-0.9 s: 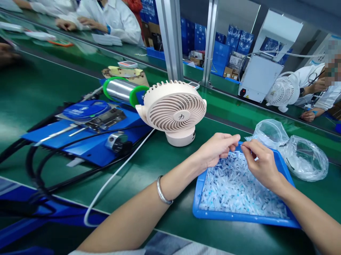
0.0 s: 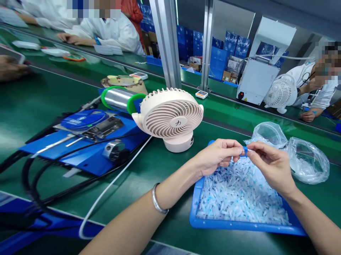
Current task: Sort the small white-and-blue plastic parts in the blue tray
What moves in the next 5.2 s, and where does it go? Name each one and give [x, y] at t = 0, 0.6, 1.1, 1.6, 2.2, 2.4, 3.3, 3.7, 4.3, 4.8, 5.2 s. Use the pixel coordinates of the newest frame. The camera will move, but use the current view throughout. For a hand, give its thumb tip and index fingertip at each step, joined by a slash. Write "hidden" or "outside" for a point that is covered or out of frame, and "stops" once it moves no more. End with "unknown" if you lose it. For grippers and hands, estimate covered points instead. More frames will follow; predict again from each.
small white-and-blue plastic part: [246, 149] [249, 148] [250, 150] [250, 152] [252, 154] [252, 155] [247, 158] [246, 158] [247, 158] [246, 152] [245, 151]
left hand: [246, 151]/[244, 155] [247, 149]/[248, 155] [247, 148]/[248, 159] [249, 148]/[247, 162] [250, 150]/[246, 167] [250, 149]/[245, 166] [251, 150]/[240, 164] [252, 151]/[240, 164] [252, 152]/[242, 167] [246, 147]/[240, 163] [243, 147]/[240, 160]
right hand: [249, 153]/[247, 151] [252, 153]/[250, 150] [254, 154]/[252, 154] [254, 154]/[251, 155] [255, 156]/[251, 158] [255, 156]/[252, 159] [248, 164]/[244, 160] [247, 165]/[242, 161] [248, 164]/[243, 164] [247, 158]/[244, 157] [249, 155]/[245, 158]

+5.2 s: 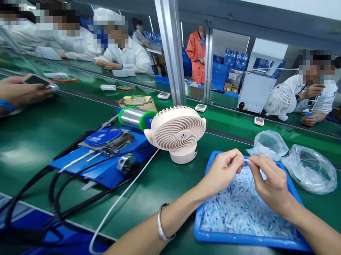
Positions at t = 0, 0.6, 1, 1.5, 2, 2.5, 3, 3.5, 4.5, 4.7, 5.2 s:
left hand: [244, 156]/[242, 170] [246, 157]/[240, 173] [244, 163]/[242, 173] [243, 161]/[239, 175] [233, 152]/[227, 156] [232, 150]/[233, 151] [240, 158]/[237, 164] [236, 159]/[237, 159] [241, 159]/[242, 161] [243, 157]/[241, 162] [241, 154]/[238, 161]
right hand: [251, 164]/[247, 167] [249, 166]/[244, 172] [244, 164]/[241, 162] [237, 200]/[231, 193] [241, 172]/[241, 172] [230, 178]/[228, 181] [238, 164]/[237, 161] [241, 175]/[239, 180] [245, 163]/[239, 162] [245, 162]/[242, 161] [242, 171]/[238, 168]

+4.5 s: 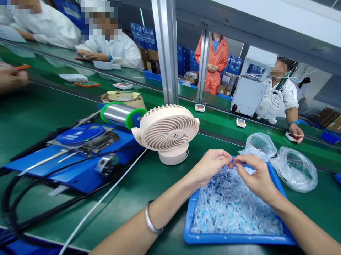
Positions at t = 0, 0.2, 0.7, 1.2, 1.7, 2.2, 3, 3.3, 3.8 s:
left hand: [234, 160]/[234, 163] [235, 158]/[233, 163] [234, 156]/[230, 162] [231, 156]/[229, 162] [232, 155]/[228, 161] [232, 154]/[228, 161] [231, 153]/[227, 160] stops
right hand: [237, 164]/[231, 163] [237, 163]/[234, 162] [234, 173]/[230, 170] [228, 175]/[225, 176] [221, 179]/[219, 182] [223, 181]/[221, 182] [228, 180]/[224, 180] [229, 180]/[225, 179] [228, 168]/[225, 173]

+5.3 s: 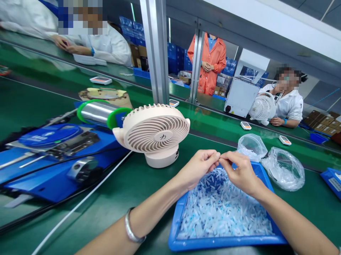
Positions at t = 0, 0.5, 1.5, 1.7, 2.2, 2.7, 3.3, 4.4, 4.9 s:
small white-and-blue plastic part: [220, 157] [220, 156] [220, 157] [218, 158] [207, 156] hidden hidden hidden hidden
left hand: [224, 154]/[214, 166] [220, 148]/[219, 162] [223, 153]/[213, 167] [218, 152]/[211, 163] [211, 152]/[205, 155] [212, 150]/[206, 151] [220, 158]/[220, 159] [212, 221]/[209, 226] [223, 191]/[221, 199]
right hand: [221, 160]/[218, 166] [224, 158]/[219, 163] [222, 160]/[219, 170] [218, 162]/[218, 166] [197, 233]/[184, 225] [229, 175]/[224, 175] [223, 168]/[221, 172] [225, 165]/[223, 173] [224, 161]/[220, 159]

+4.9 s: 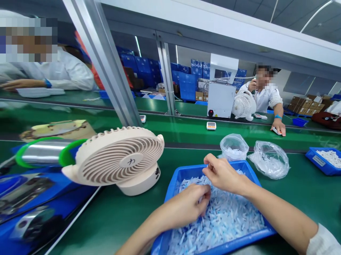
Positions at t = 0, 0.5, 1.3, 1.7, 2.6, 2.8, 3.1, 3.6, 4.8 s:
left hand: [208, 201]/[207, 210] [205, 169]/[203, 174] [205, 167]/[201, 175] [205, 166]/[201, 173] [203, 166]/[200, 174] [203, 166]/[199, 174] [202, 166]/[199, 174] [201, 165]/[198, 173] [202, 165]/[195, 179]
right hand: [206, 169]/[202, 168] [205, 171]/[199, 174] [205, 169]/[199, 174] [205, 167]/[199, 170] [204, 166]/[196, 170] [203, 167]/[196, 171] [204, 165]/[198, 171] [203, 165]/[198, 172] [202, 170]/[201, 179]

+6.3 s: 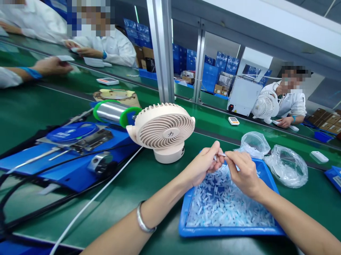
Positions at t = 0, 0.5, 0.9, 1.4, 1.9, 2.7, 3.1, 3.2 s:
handful of small white-and-blue plastic parts: [216, 158] [205, 158] [209, 159] [204, 157] [206, 157] stops
small white-and-blue plastic part: [222, 154] [214, 149] [216, 148] [210, 144] [210, 144] hidden hidden hidden
left hand: [223, 141]/[223, 161] [216, 148]/[211, 153] [214, 151]/[215, 150] [210, 146]/[206, 149] [211, 147]/[208, 149] [211, 145]/[210, 148] [217, 150]/[221, 143] [216, 152]/[221, 144]
right hand: [228, 158]/[223, 159] [219, 166]/[220, 159] [217, 164]/[207, 161] [218, 182]/[219, 186] [217, 186]/[218, 189] [218, 188]/[217, 190] stops

